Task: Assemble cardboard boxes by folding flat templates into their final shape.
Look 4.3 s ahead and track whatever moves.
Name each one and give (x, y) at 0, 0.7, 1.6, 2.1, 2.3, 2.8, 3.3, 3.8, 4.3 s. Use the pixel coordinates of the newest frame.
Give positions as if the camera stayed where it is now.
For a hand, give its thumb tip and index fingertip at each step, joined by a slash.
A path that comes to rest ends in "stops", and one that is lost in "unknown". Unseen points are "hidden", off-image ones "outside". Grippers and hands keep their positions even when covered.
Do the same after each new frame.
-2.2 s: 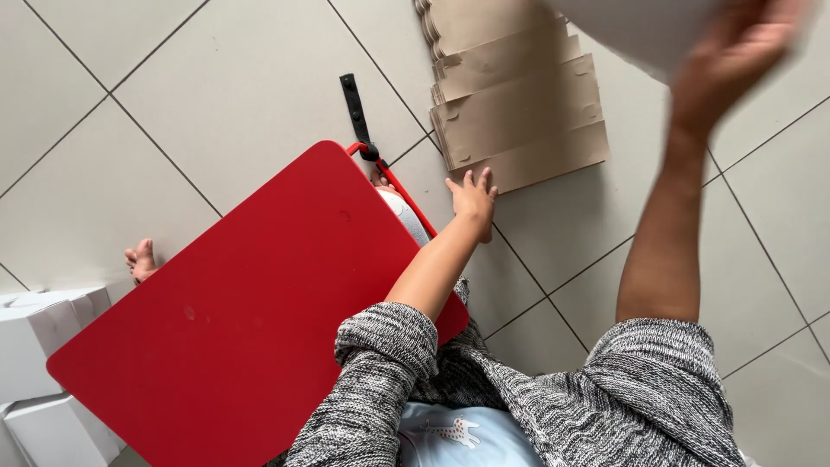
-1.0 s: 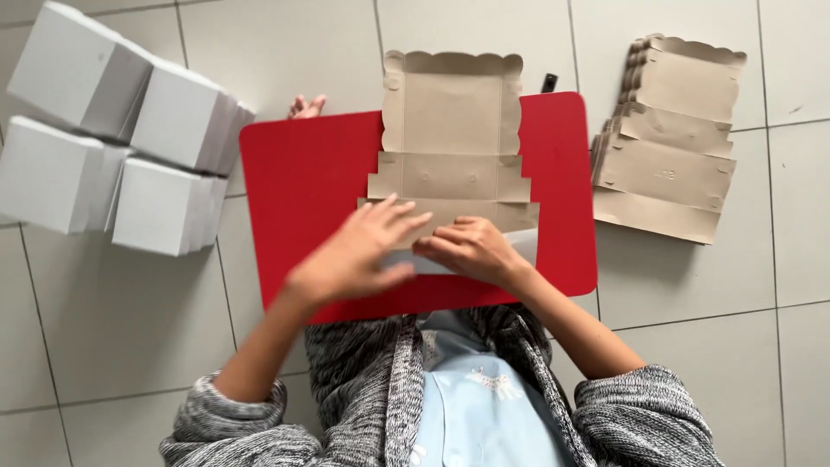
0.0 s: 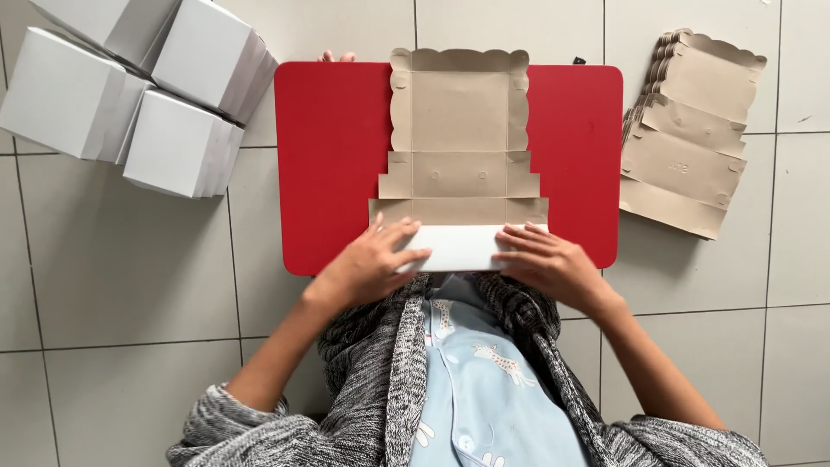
white and brown cardboard box template: (459, 162) (471, 139) (468, 142) (468, 155) (465, 156) (472, 155) (496, 89) (439, 87) (442, 100)
left hand: (414, 276)/(429, 255) (462, 136)/(457, 91) (420, 127)/(422, 79) (435, 122)/(430, 78) (460, 131)/(462, 89) (452, 126)/(451, 85) (459, 29)/(429, 25) (530, 135)/(505, 127) (506, 148)/(520, 138)
right hand: (506, 275)/(493, 257) (464, 143)/(469, 106) (469, 104)/(488, 45) (498, 126)/(511, 90) (465, 132)/(472, 98) (532, 118)/(558, 64) (593, 94)/(598, 88) (530, 112)/(531, 109) (517, 159)/(528, 163)

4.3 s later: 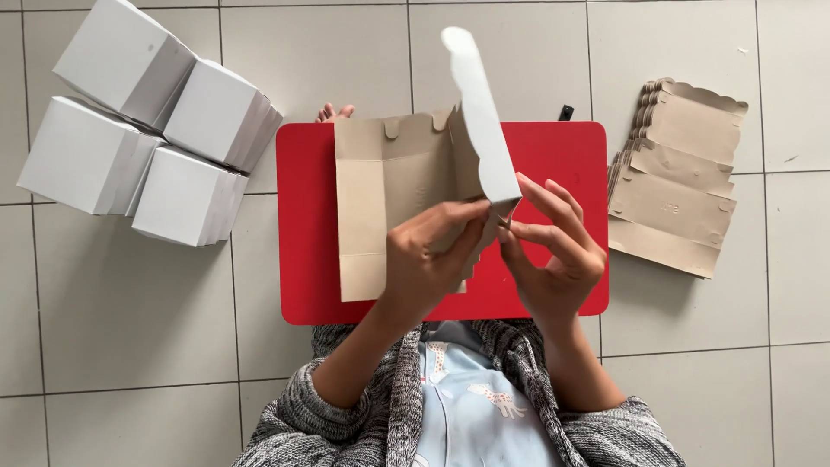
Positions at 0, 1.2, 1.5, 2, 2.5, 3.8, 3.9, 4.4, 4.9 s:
white and brown cardboard box template: (425, 175) (434, 196) (465, 203) (435, 194) (408, 190) (438, 171) stops
left hand: (486, 218)/(498, 211) (444, 223)/(452, 227) (364, 244)/(389, 252) (460, 251)/(472, 196) (450, 225)/(450, 212) (463, 336)/(457, 249) (435, 307)/(419, 190) (487, 271)/(471, 206) (460, 228)/(467, 208)
right hand: (498, 226)/(507, 231) (548, 208)/(569, 199) (591, 156)/(577, 148) (485, 221)/(485, 201) (478, 227)/(480, 229) (457, 271)/(457, 250) (428, 282)/(425, 271) (569, 160)/(602, 140) (553, 152)/(551, 174)

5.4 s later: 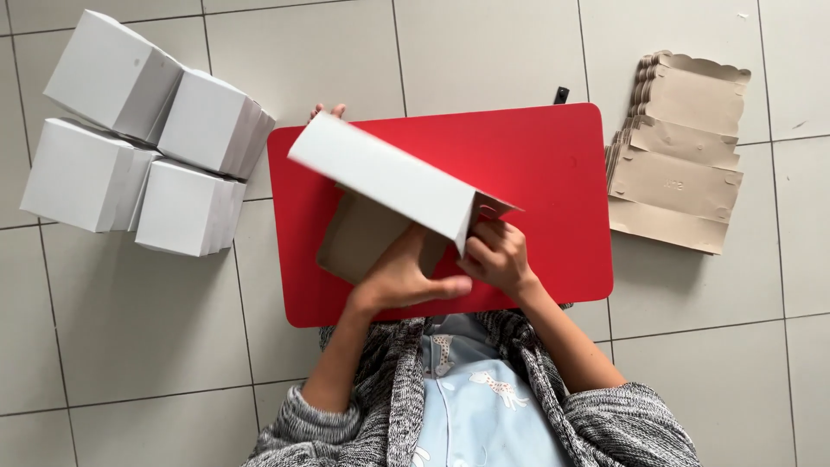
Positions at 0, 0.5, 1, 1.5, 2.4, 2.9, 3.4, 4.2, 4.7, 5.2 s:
white and brown cardboard box template: (396, 188) (392, 183) (425, 176) (414, 171) (401, 171) (393, 171) (406, 175) (391, 172) (390, 185) (395, 183)
left hand: (473, 294)/(440, 205) (445, 235)/(437, 232) (453, 212)/(452, 211) (459, 221)/(457, 215) (462, 224)/(461, 211) (455, 244)/(456, 203) (458, 238)/(457, 211) (447, 223)/(449, 215) (447, 227)/(451, 216) (451, 229)/(458, 218)
right hand: (461, 246)/(473, 253) (490, 220)/(519, 220) (482, 227)/(491, 228) (477, 217)/(479, 225) (474, 213)/(474, 214) (458, 220)/(466, 201) (483, 207)/(504, 193) (466, 234)/(468, 232) stops

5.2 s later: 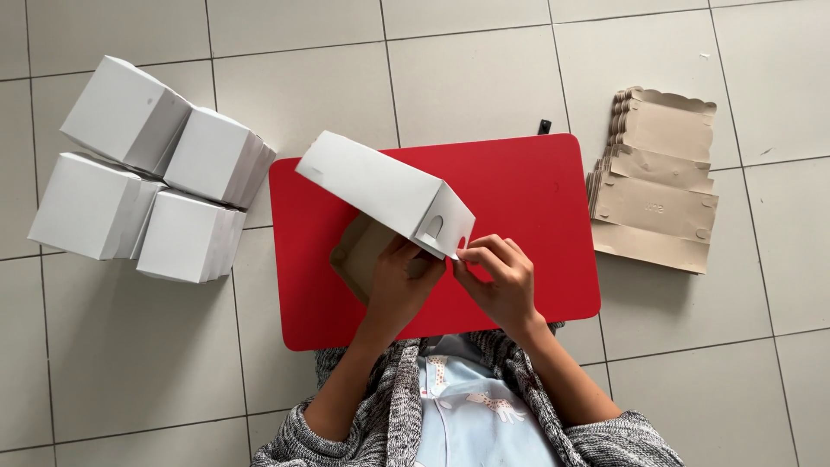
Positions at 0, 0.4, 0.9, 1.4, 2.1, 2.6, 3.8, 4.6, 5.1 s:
white and brown cardboard box template: (386, 210) (382, 210) (385, 202) (445, 242) (447, 242) (445, 240) (438, 245) stops
left hand: (440, 252)/(446, 242) (435, 251)/(444, 247) (436, 269)/(441, 262) (434, 301)/(474, 270) (472, 276)/(476, 284) (418, 196)/(447, 209) (454, 244)/(465, 244) (456, 242)/(464, 248) (443, 243)/(453, 240)
right hand: (458, 253)/(458, 258) (450, 260)/(450, 256) (483, 252)/(488, 238) (503, 261)/(505, 184) (516, 241)/(507, 188) (502, 245)/(499, 200) (469, 246)/(465, 232) (472, 246)/(461, 231) (468, 248)/(456, 232)

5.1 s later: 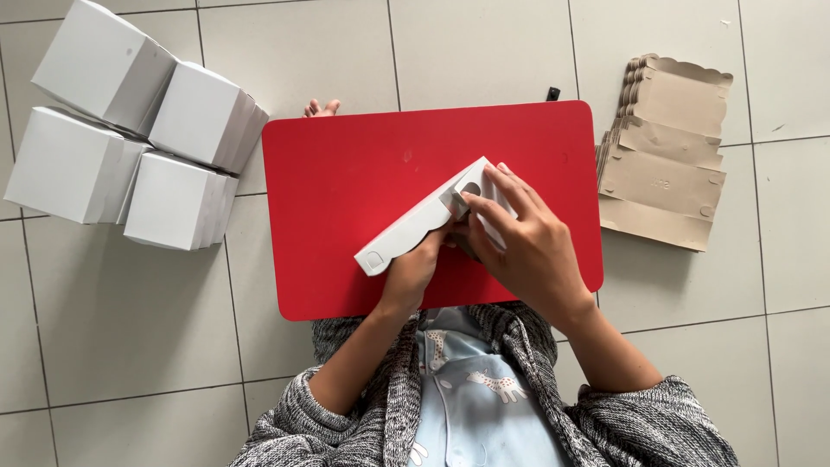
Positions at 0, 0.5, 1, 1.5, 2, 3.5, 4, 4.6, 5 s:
white and brown cardboard box template: (444, 215) (441, 215) (446, 213) (451, 208) (438, 201) (479, 187) (472, 175) (470, 167) (470, 167)
left hand: (451, 212)/(461, 209) (441, 210)/(463, 204) (457, 225)/(466, 202) (487, 244)/(488, 215) (469, 226)/(465, 210) (326, 173)/(357, 122) (450, 192)/(426, 120) (433, 185)/(422, 118) (437, 180)/(422, 117)
right hand: (477, 218)/(465, 200) (474, 217)/(463, 203) (472, 211)/(456, 191) (468, 206)/(469, 177) (490, 219)/(496, 215) (571, 143)/(554, 142) (486, 289)/(507, 143) (511, 222)/(485, 187) (487, 226)/(475, 176)

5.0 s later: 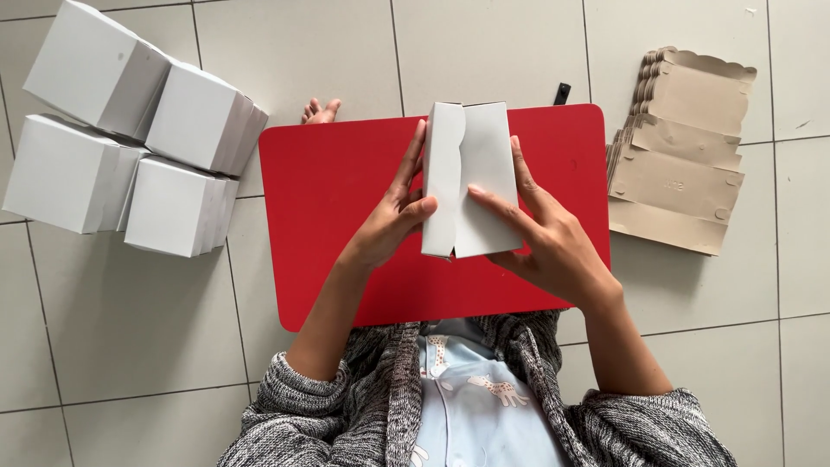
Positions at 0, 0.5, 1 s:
white and brown cardboard box template: (469, 179) (468, 173) (435, 161)
left hand: (433, 197)/(419, 124) (436, 195)/(415, 121) (447, 233)/(444, 129)
right hand: (487, 238)/(474, 190) (482, 239)/(472, 179) (515, 187)/(539, 133)

